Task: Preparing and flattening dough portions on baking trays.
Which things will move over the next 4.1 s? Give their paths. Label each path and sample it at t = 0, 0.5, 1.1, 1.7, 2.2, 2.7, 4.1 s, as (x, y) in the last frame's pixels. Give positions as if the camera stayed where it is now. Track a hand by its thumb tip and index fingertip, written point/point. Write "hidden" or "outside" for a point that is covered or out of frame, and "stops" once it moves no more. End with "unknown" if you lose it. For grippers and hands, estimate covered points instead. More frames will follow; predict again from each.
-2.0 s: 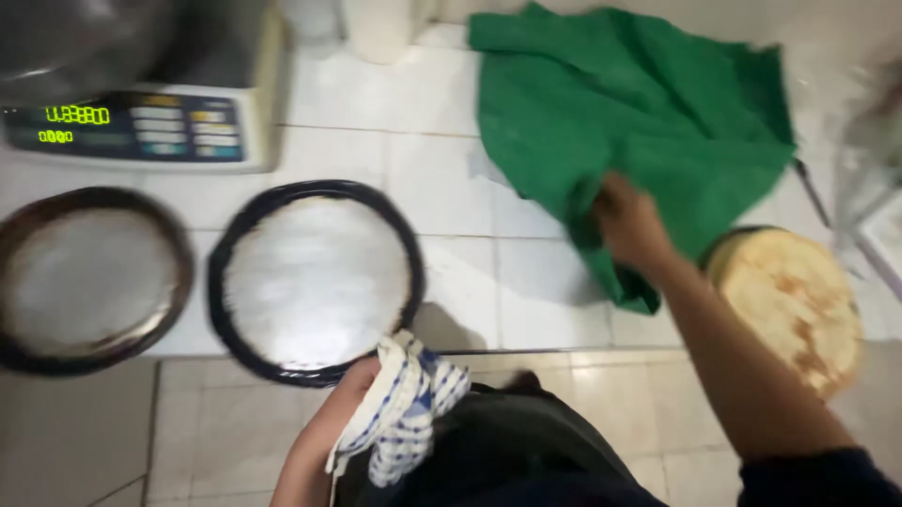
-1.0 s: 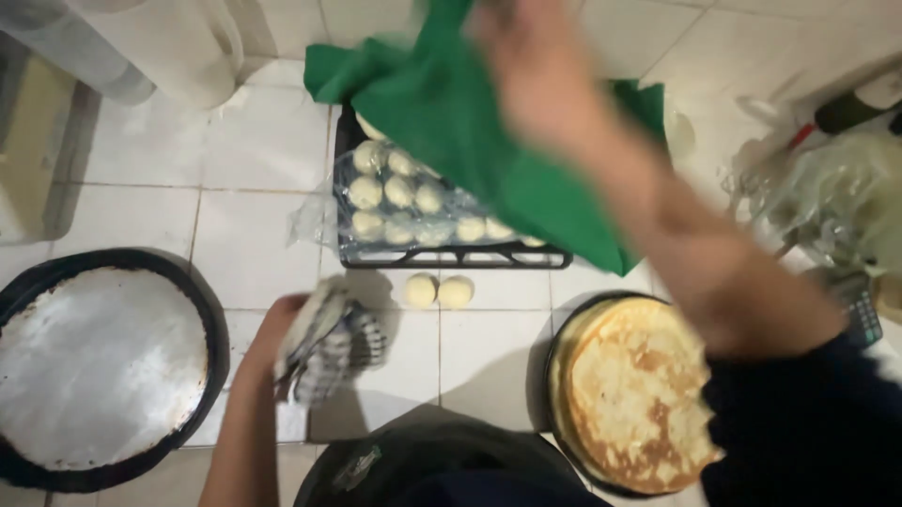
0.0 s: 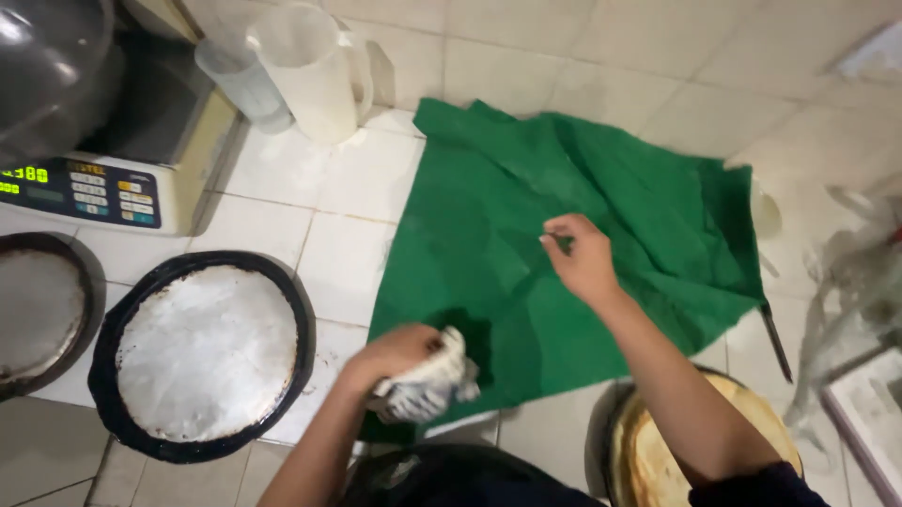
green cloth: (550, 261) (563, 241) (563, 232) (557, 238) (582, 233) (597, 279) (618, 296)
blue and white striped towel: (427, 380) (451, 263) stops
large dough ball: hidden hidden hidden hidden hidden (608, 128) (609, 177)
left hand: (443, 353)/(437, 347) (443, 169)/(418, 170) (450, 153)/(434, 152) (466, 122)/(454, 109) (492, 135)/(492, 114) (595, 314)/(592, 319) (591, 201)/(597, 175)
right hand: (543, 238)/(549, 225) (485, 124)/(497, 97) (589, 251)/(587, 240) (602, 267)/(599, 260) (627, 301)/(624, 295) (666, 360)/(677, 355) (609, 208)/(612, 173)

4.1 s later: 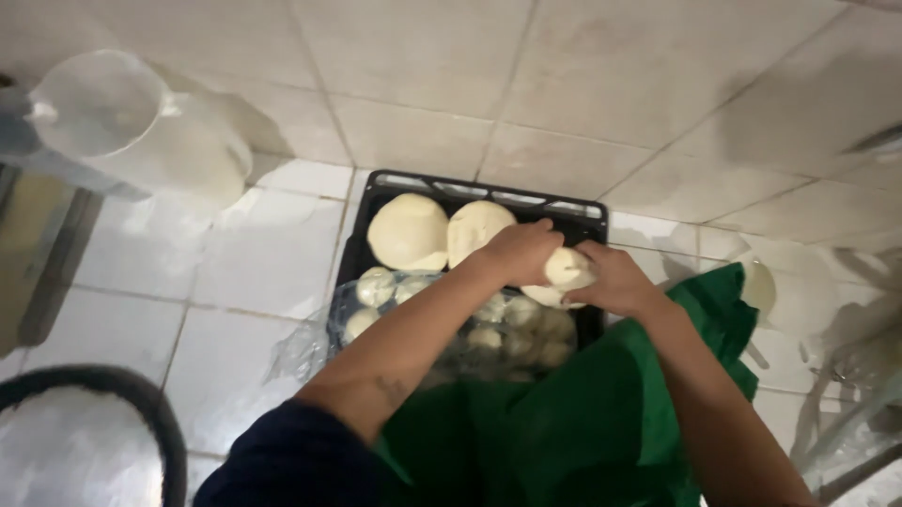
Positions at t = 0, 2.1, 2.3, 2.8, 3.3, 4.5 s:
large dough ball: (558, 273) hidden outside outside outside outside
left hand: (540, 290)/(548, 255) outside/(182, 456) outside/(212, 479) (155, 505)/(183, 476) (181, 481)/(207, 454) outside/(180, 487)

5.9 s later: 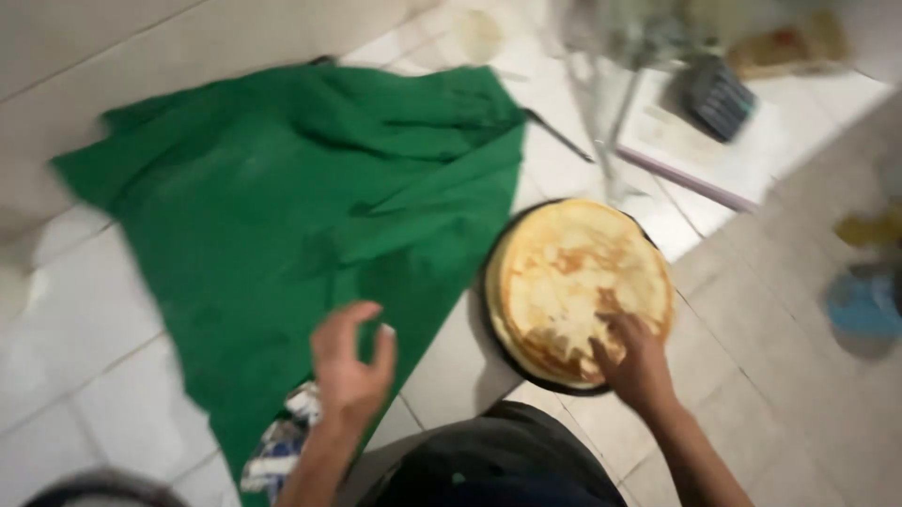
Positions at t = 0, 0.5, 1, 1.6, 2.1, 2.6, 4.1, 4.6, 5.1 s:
small clear measuring cup: (476, 31) (476, 31) (476, 31) (479, 17) (419, 35) (434, 33) stops
clear plastic bag: (609, 106) (609, 106) (609, 106) (609, 106) (609, 106) (603, 115) (592, 60) (729, 28) outside
left hand: (379, 332)/(364, 310) (529, 321)/(501, 286) (561, 276)/(512, 258) (551, 308)/(521, 292) (543, 310)/(518, 290) (558, 300)/(535, 277) (681, 281)/(659, 268) (679, 255)/(659, 240) (674, 247)/(657, 230)
right hand: (589, 344)/(596, 320) (608, 314)/(618, 281) (616, 227)/(622, 189) (518, 47)/(521, 28) (496, 46)/(494, 16) (596, 86)/(573, 58) (621, 12)/(601, 8) outside outside

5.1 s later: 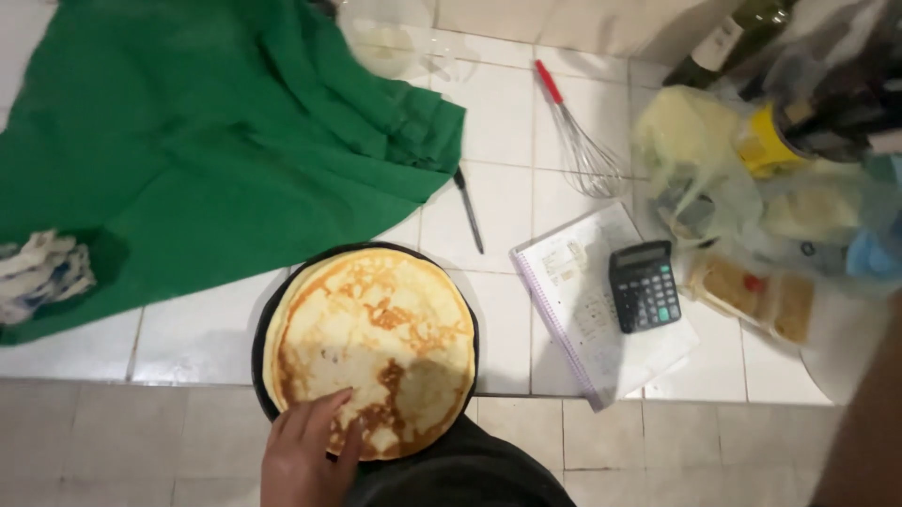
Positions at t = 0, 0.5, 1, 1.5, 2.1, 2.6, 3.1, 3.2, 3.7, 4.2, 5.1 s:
stack of baked flatbreads: (371, 352) (371, 352) (401, 365) (394, 365) (388, 362) (382, 367) (375, 371) (376, 369) (363, 382) (512, 156) (612, 91)
red-handled whisk: (578, 130) (578, 130) (578, 130) (578, 130) (578, 130) (578, 130) (578, 130) (578, 130) (578, 130) (591, 123) (617, 110)
left hand: (359, 419)/(350, 389) (333, 415)/(282, 388) (319, 407)/(294, 402) (303, 402)/(276, 393) (305, 375)/(281, 356) (299, 354)/(277, 333) (327, 330)/(314, 301) (324, 331)/(311, 303) (332, 393)/(326, 352) (472, 125)/(474, 73) (492, 223)/(464, 204)
right hand: (847, 279)/(844, 273) (437, 315)/(446, 278) (452, 289)/(445, 269) (438, 292)/(431, 275) (356, 302)/(349, 274) (356, 310)/(347, 280) (360, 313)/(342, 286) (374, 304)/(359, 282) (429, 342)/(407, 326) (590, 145)/(594, 95) (613, 140)/(633, 114)

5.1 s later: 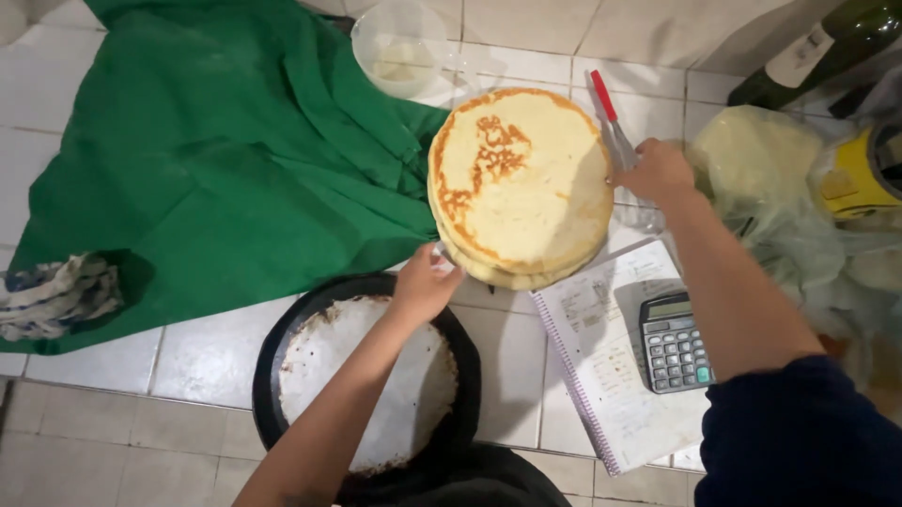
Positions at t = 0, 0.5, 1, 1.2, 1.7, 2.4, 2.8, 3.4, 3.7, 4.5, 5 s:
green cloth: (218, 169) (218, 169) (218, 169) (218, 169) (218, 169) (218, 169) (218, 169) (218, 169) (218, 169) (218, 169) (188, 149)
stack of baked flatbreads: (520, 186) (520, 186) (520, 186) (520, 186) (571, 144) (577, 150) (585, 118) stops
red-handled whisk: (620, 144) (713, 148) (758, 287) (655, 340) (517, 358) (517, 358) (517, 358) (519, 333) (436, 193) stops
left hand: (459, 270)/(434, 246) (497, 232)/(489, 233) (503, 237)/(501, 235) (453, 247)/(456, 249) (479, 141)/(467, 134) (486, 133)/(479, 132) (509, 158)/(488, 139) (263, 391)/(245, 380) (255, 503)/outside (91, 501)/(94, 486) unknown
right hand: (613, 177)/(639, 148) (706, 191)/(705, 183) (747, 330)/(742, 313) (647, 368)/(645, 347) (607, 221)/(621, 205) (670, 148)/(687, 142) (636, 194)/(676, 155) (517, 351)/(518, 322) (487, 358)/(489, 333) (233, 327)/(244, 302) (199, 35)/outside

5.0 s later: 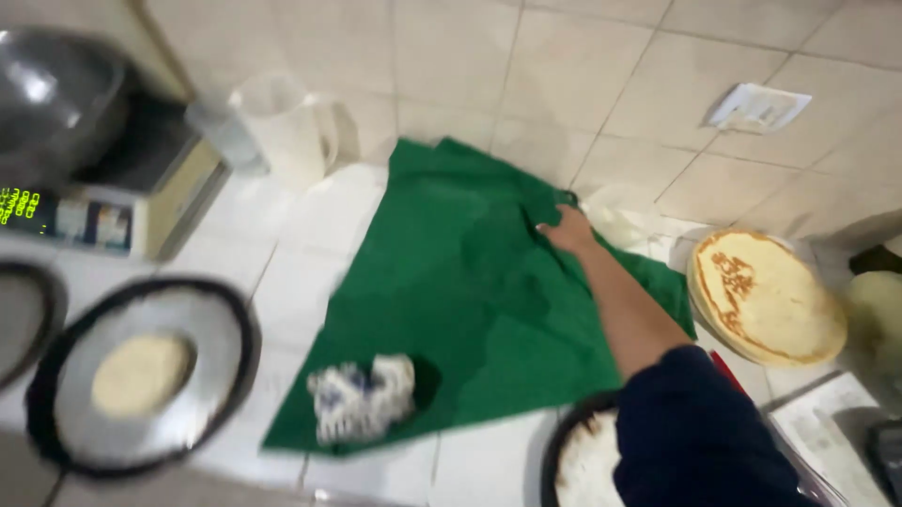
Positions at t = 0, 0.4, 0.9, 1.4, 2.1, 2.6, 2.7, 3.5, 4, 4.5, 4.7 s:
green cloth: (472, 296) (495, 274) (529, 283) (542, 294) (517, 240) (493, 247) stops
blue and white striped towel: (361, 399) (361, 399) (361, 399) (361, 399) (361, 399) (361, 399) (361, 399) (414, 346) (387, 187) stops
large dough ball: (141, 375) (141, 375) (141, 375) (141, 375) (141, 375) (141, 375) (141, 375) (141, 375) (141, 375) (141, 375) (132, 304)
large dough ball: hidden hidden (523, 174) (532, 179) (733, 306) (674, 408) (668, 411) hidden hidden hidden hidden
black-rimmed round baking pan: (142, 376) (142, 376) (142, 376) (142, 376) (142, 376) (142, 376) (142, 376) (142, 376) (143, 296) (113, 285) (113, 285)
right hand: (541, 225)/(561, 200) (529, 174)/(541, 156) (551, 226)/(553, 217) (525, 188)/(534, 186) (734, 339)/(755, 320) (658, 434)/(720, 396) (646, 432)/(698, 397) (415, 364)/(412, 325) (294, 267)/(299, 232) (215, 400)/(230, 344) (170, 399)/(199, 332)

